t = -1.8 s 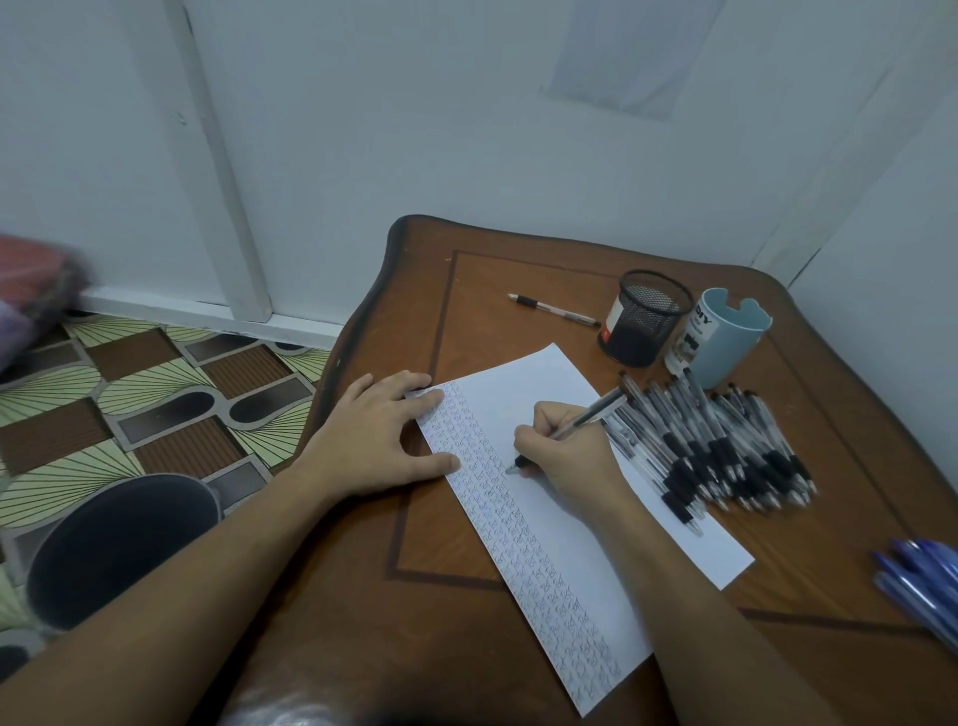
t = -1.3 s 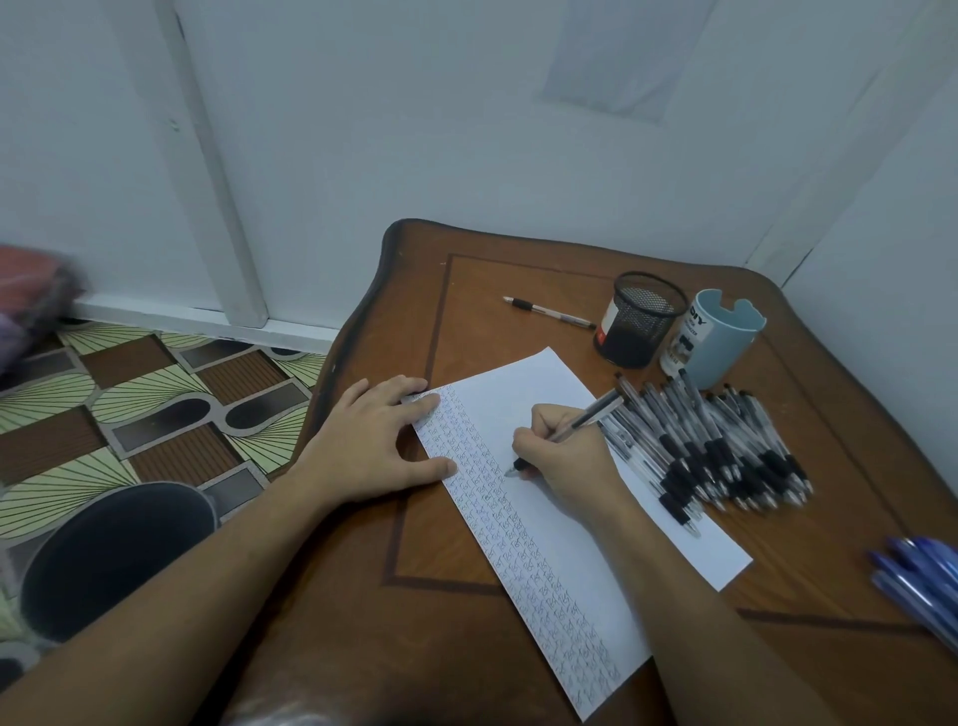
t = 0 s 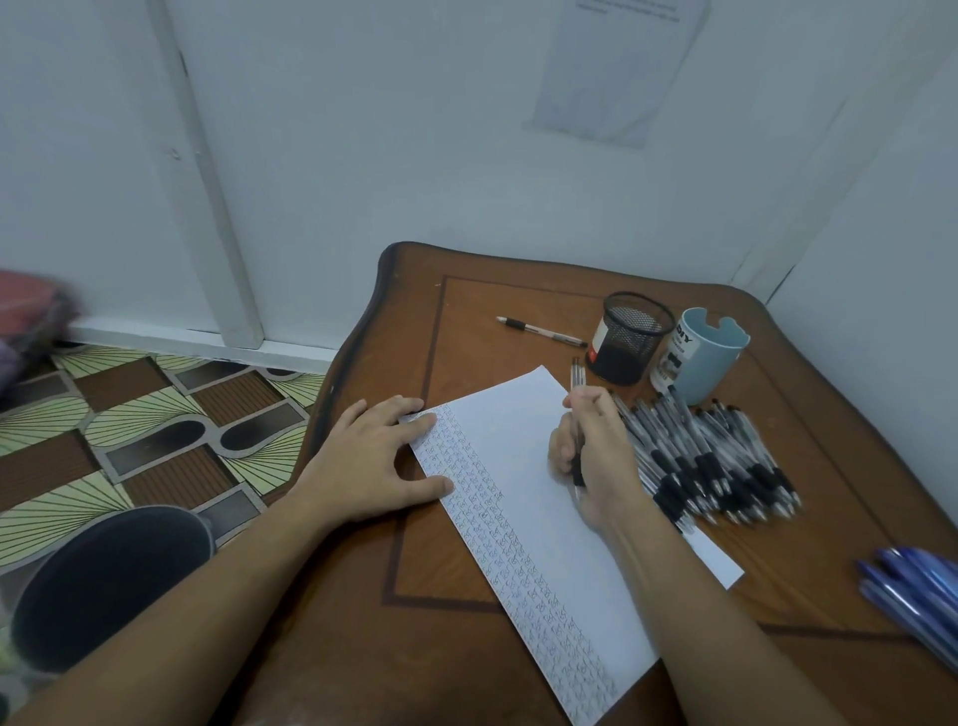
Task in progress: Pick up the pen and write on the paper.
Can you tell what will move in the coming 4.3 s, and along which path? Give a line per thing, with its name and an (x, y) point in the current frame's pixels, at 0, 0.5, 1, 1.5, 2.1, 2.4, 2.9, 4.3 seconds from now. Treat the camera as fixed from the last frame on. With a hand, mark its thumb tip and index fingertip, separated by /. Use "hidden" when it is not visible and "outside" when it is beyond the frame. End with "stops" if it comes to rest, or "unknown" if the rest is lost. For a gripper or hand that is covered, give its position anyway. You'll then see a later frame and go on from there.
clear pen with black grip: (578, 427) (631, 428) hidden hidden hidden hidden hidden hidden
clear pen with black grip: (542, 331) (542, 331) (542, 331) (535, 327) (484, 318) (491, 353) (570, 383) (563, 455)
right hand: (574, 391)/(562, 408) (624, 427)/(622, 416) (573, 379)/(568, 359) (538, 332)/(548, 318) (492, 320)/(487, 327) (521, 375)/(515, 357) (573, 345)/(573, 314) (514, 467)/(557, 478)

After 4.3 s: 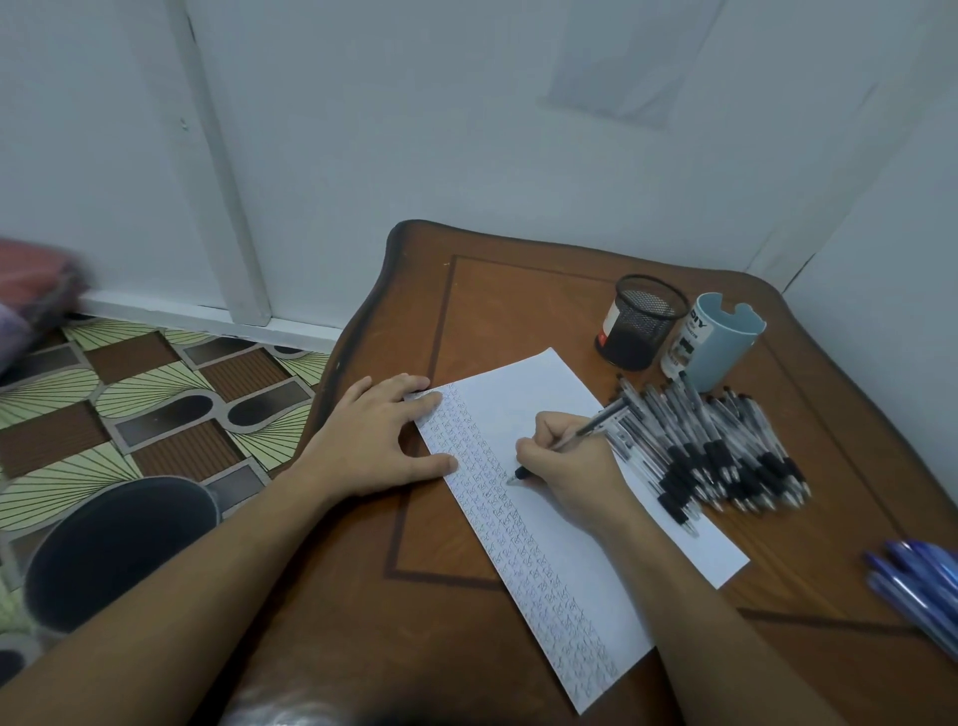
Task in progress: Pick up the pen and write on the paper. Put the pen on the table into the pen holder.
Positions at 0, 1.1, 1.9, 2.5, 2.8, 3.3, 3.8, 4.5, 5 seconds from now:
clear pen with black grip: (570, 437) (577, 438) (577, 439) (597, 428) (581, 430) (626, 458) (665, 469) (688, 469) (679, 490)
black mesh pen holder: (641, 322) (641, 322) (641, 322) (641, 322) (641, 322) (641, 322) (645, 320) (616, 288) (532, 420)
left hand: (455, 460)/(443, 387) (457, 461)/(442, 388) (461, 459)/(443, 390) (460, 464)/(444, 389) (464, 468)/(443, 391) (493, 394)/(473, 389) (654, 332)/(609, 287) (656, 278)/(602, 238) (562, 432)/(524, 352)
right hand: (519, 448)/(563, 460) (523, 452)/(563, 459) (528, 444)/(560, 458) (584, 379)/(554, 395) (559, 396)/(539, 386) (591, 426)/(576, 411) (622, 445)/(608, 451) (632, 443)/(620, 429) (628, 439)/(626, 422)

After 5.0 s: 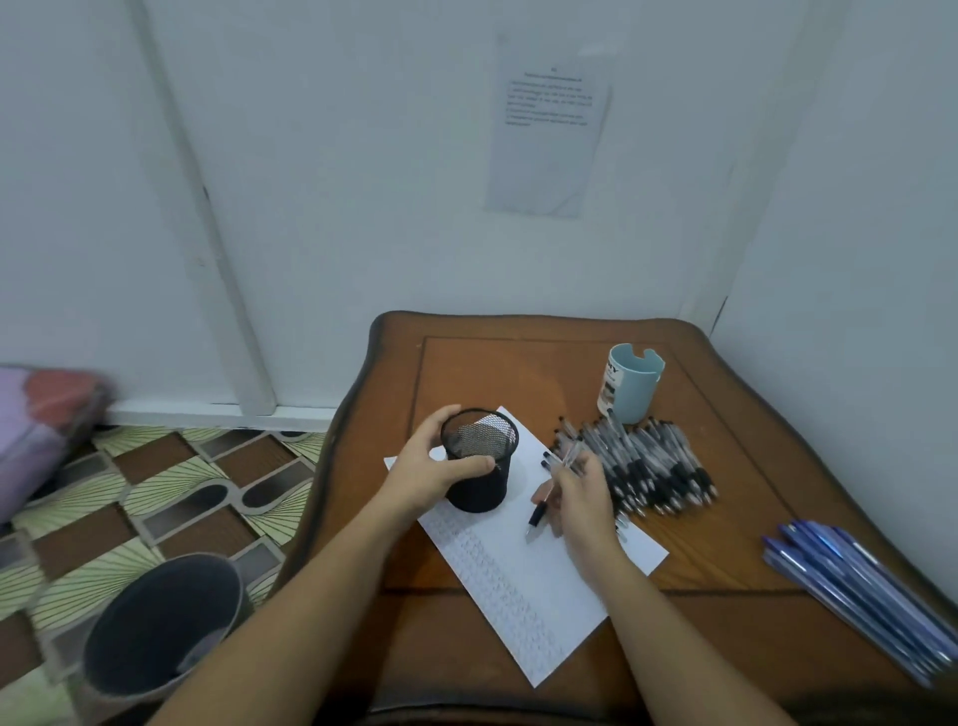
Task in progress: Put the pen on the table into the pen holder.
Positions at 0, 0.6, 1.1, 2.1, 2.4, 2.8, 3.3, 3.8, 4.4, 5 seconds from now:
clear pen with black grip: (554, 488) (479, 423) (479, 423) (479, 423) (479, 423) (479, 423) (479, 423) (479, 423) hidden hidden
large bunch of black pens: (659, 464) (659, 464) (654, 462) (643, 458) (644, 458) (645, 460) (661, 435) (560, 357) (509, 381) (493, 418)
left hand: (493, 464)/(466, 409) (500, 467)/(472, 409) (492, 463)/(465, 409) (490, 460)/(463, 407) (492, 456)/(461, 406) (483, 438)/(454, 408) (493, 451)/(456, 420) stops
right hand: (555, 465)/(553, 452) (520, 385)/(546, 334) (610, 452)/(670, 401) (617, 466)/(631, 393) (623, 475)/(629, 418) (623, 479)/(632, 410) (632, 454)/(641, 416) (518, 360)/(570, 323) (474, 391)/(523, 333) (464, 446)/(483, 404)

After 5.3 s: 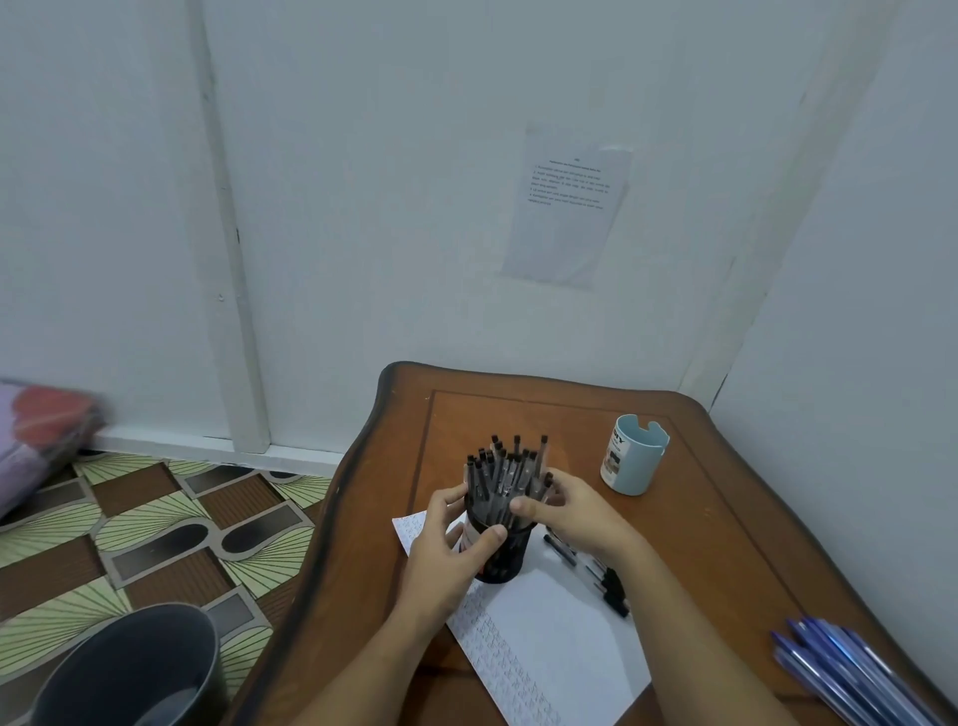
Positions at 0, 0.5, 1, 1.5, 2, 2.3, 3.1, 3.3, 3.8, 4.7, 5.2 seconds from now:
small bunch of black pens: (591, 573) (591, 573) (591, 573) (591, 573) (591, 573) (611, 561) (595, 550) (601, 545) (611, 424) (524, 463) (534, 480)
right hand: (503, 498)/(504, 471) (510, 509)/(504, 474) (502, 528)/(496, 482) (486, 499)/(499, 458) (544, 512)/(539, 470) (563, 554)/(600, 494) (576, 570)/(584, 541) (582, 560)/(589, 545) (573, 404)/(583, 403) (502, 461)/(525, 445) (488, 510)/(485, 505)

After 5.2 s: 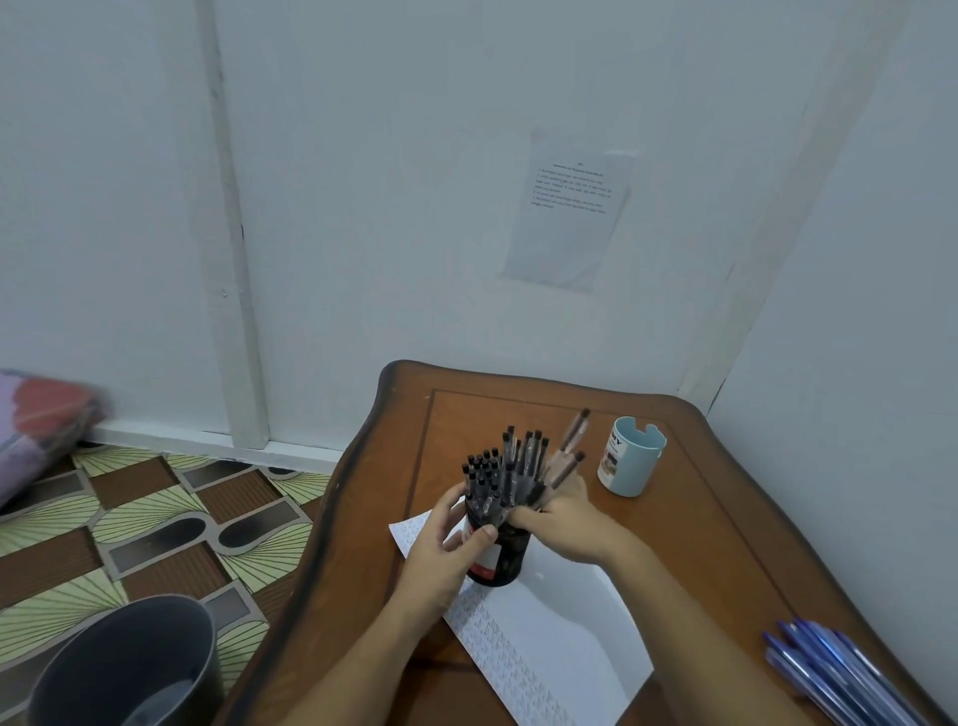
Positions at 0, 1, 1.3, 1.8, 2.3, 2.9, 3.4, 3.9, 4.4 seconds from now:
black mesh pen holder: (495, 545) (500, 545) (500, 545) (500, 545) (500, 545) (500, 544) (504, 545) (536, 581) (542, 577)
large bunch of black pens: (488, 488) (488, 488) (488, 488) (488, 488) (488, 488) (488, 488) (488, 488) (548, 518) (553, 520)
small bunch of black pens: (536, 472) (536, 476) (535, 483) (533, 489) (536, 493) (526, 490) hidden hidden hidden
white paper with handwriting: (531, 621) (531, 621) (531, 621) (531, 621) (531, 621) (531, 621) (531, 621) (561, 663) (565, 656)
left hand: (493, 526)/(478, 481) (496, 523)/(478, 481) (495, 522)/(478, 482) (496, 524)/(480, 483) (498, 523)/(481, 485) (496, 521)/(476, 481) (516, 520)/(485, 471) (547, 555)/(539, 511) (537, 555)/(518, 499)
right hand: (487, 507)/(484, 503) (536, 461)/(533, 472) (536, 435)/(525, 452) (530, 469)/(518, 475) (544, 453)/(528, 477) (527, 491)/(522, 500) (541, 514)/(576, 434) (530, 549)/(538, 463) (541, 543)/(516, 445)

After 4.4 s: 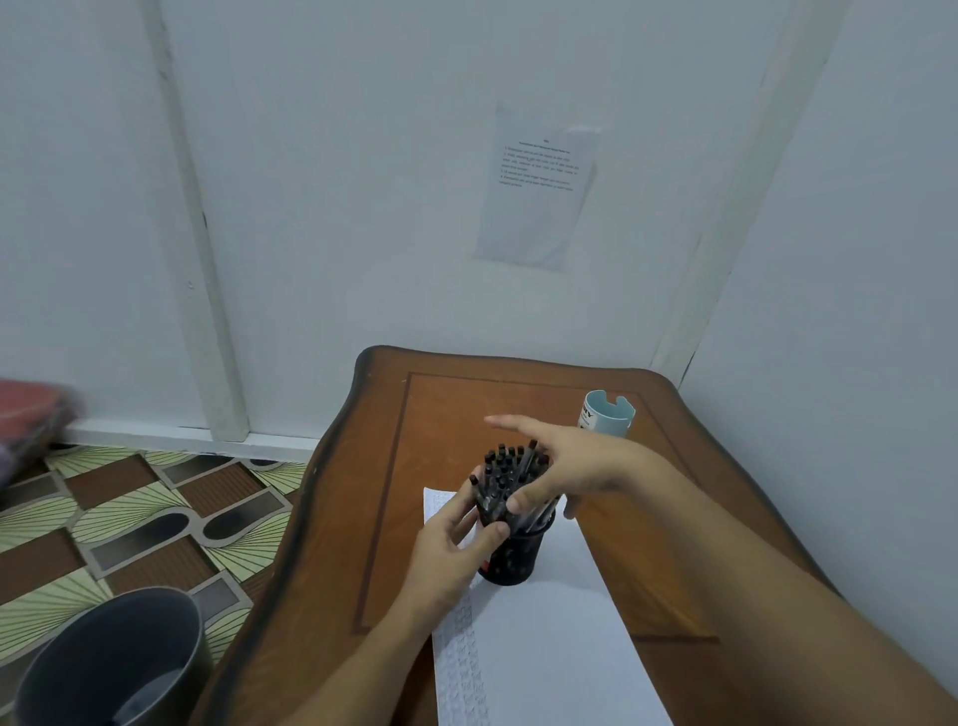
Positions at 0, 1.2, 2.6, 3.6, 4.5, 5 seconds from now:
left hand: (506, 524)/(488, 472) (508, 516)/(486, 450) (505, 524)/(492, 471) stops
right hand: (508, 511)/(483, 421) (500, 510)/(501, 453) (546, 521)/(492, 449) (506, 509)/(490, 449) (521, 446)/(503, 432) (557, 481)/(521, 460)

